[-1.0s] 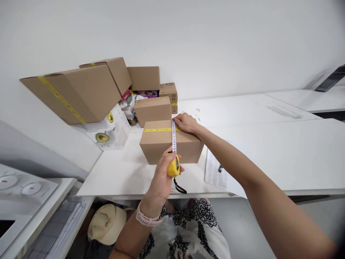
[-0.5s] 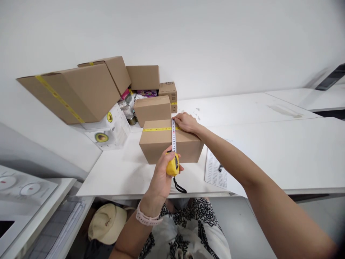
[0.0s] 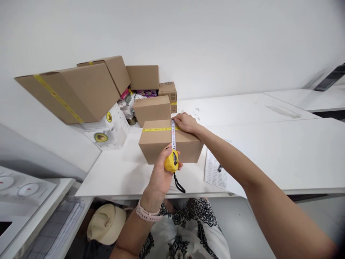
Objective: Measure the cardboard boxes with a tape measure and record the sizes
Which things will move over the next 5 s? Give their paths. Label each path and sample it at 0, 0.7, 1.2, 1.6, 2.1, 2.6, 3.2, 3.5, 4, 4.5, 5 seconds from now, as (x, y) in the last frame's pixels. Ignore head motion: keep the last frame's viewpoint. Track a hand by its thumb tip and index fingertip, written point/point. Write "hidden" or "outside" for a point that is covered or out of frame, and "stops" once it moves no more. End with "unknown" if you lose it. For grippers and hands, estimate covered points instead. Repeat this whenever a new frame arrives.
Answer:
yellow tape measure: (172, 162) (179, 191) (208, 182) (215, 171) stops
black and clear pen: (220, 168) (220, 168) (220, 168) (232, 158) (254, 145) (252, 146) (250, 147) (250, 148) stops
left hand: (172, 147)/(174, 144) (186, 198)/(185, 173) (216, 194)/(211, 161) (221, 178)/(225, 169) stops
right hand: (175, 118)/(172, 120) (218, 145)/(219, 136) (227, 160)/(225, 162) (224, 154)/(221, 153) (244, 142)/(238, 147) (232, 148)/(236, 153) (233, 153)/(239, 157) stops

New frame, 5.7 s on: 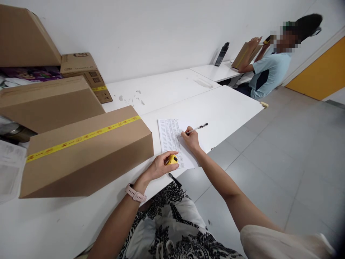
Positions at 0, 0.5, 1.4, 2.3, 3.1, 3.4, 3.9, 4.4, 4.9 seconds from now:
yellow tape measure: (172, 160) (172, 159) (172, 160) (172, 159) (172, 160) (168, 172) (126, 256) outside (38, 224)
black and clear pen: (195, 129) (195, 129) (196, 129) (195, 129) (177, 137) stops
left hand: (178, 165)/(178, 154) (178, 165)/(178, 154) (178, 165)/(178, 154) (178, 165)/(178, 154) (178, 164)/(178, 153) (177, 181)/(165, 149) outside/(126, 185) outside/(38, 209) (49, 234)/(65, 193)
right hand: (183, 133)/(187, 135) (184, 133)/(188, 135) (184, 133)/(188, 135) (185, 133)/(188, 135) (187, 132)/(182, 123) (174, 150)/(168, 153) (132, 245)/(145, 219) (166, 154)/(163, 150) (153, 148)/(154, 141)

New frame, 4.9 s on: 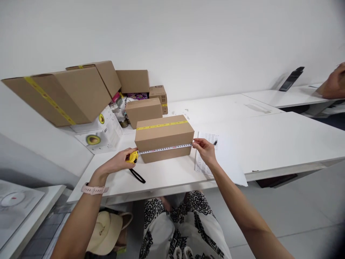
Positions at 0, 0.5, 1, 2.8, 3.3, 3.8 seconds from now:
yellow tape measure: (133, 157) (134, 155) (125, 137) (132, 138) (132, 138) (128, 135)
cardboard box with yellow tape: (164, 137) (164, 136) (164, 134) (171, 140) stops
left hand: (134, 164)/(141, 151) (137, 162)/(142, 150) (132, 136)/(133, 143) (143, 136)/(140, 141) (143, 140)/(141, 141) (140, 134)/(137, 135)
right hand: (193, 143)/(194, 140) (192, 139)/(193, 138) (189, 121)/(192, 121) (192, 127)/(190, 128) (192, 127)/(190, 127) (194, 124)/(192, 120)

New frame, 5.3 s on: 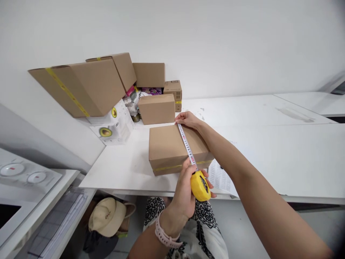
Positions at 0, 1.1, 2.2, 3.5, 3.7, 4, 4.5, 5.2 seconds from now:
yellow tape measure: (200, 186) (195, 182) (195, 179) (137, 181) (144, 164) (152, 155) (172, 171) (184, 171)
cardboard box with yellow tape: (179, 149) (179, 149) (179, 149) (185, 146) (188, 136) (186, 133) stops
left hand: (197, 164)/(196, 157) (196, 165)/(194, 160) (195, 155)/(194, 159) (139, 159)/(141, 161) (149, 146)/(150, 147) (154, 135)/(155, 138) (179, 151)/(177, 156) (188, 151)/(184, 156)
right hand: (183, 129)/(181, 122) (174, 123)/(179, 123) (176, 123)/(181, 125) (215, 164)/(221, 148) (216, 146)/(219, 138) (213, 134)/(215, 129) (211, 130)/(213, 122) (214, 135)/(216, 125)

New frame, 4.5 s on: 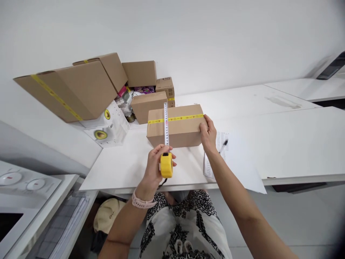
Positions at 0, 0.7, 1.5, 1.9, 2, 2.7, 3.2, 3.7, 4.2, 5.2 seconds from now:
yellow tape measure: (166, 165) (177, 164) (183, 168) (185, 169) (185, 169) (187, 168) (185, 163) (188, 162) (193, 165) (193, 167)
left hand: (170, 146)/(170, 151) (180, 146)/(177, 151) (182, 149)/(178, 144) (184, 150)/(178, 144) (184, 150)/(178, 143) (182, 151)/(180, 147) (182, 147)/(180, 143) (185, 145)/(182, 141) (189, 144)/(185, 143) (188, 145)/(188, 149)
right hand: (202, 124)/(204, 116) (205, 128)/(207, 119) (205, 128)/(206, 119) (205, 128)/(206, 119) (205, 129)/(206, 119) (205, 130)/(206, 120) (189, 117)/(184, 112) (180, 112)/(172, 108) stops

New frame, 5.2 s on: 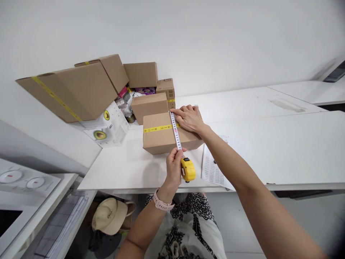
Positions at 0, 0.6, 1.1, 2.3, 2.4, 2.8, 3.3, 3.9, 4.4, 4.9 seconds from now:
yellow tape measure: (188, 170) (166, 171) (193, 192) (200, 189) stops
black and clear pen: (220, 151) (220, 151) (219, 154) (247, 158) (247, 157) (245, 157) (251, 153) stops
left hand: (184, 148)/(185, 152) (160, 155)/(162, 156) (196, 171)/(198, 174) (204, 170)/(206, 175) stops
right hand: (178, 115)/(171, 109) (177, 140)/(172, 132) (220, 150)/(223, 150) (230, 147)/(234, 150) (229, 148)/(234, 152) (230, 148)/(234, 151) (231, 150)/(236, 154) stops

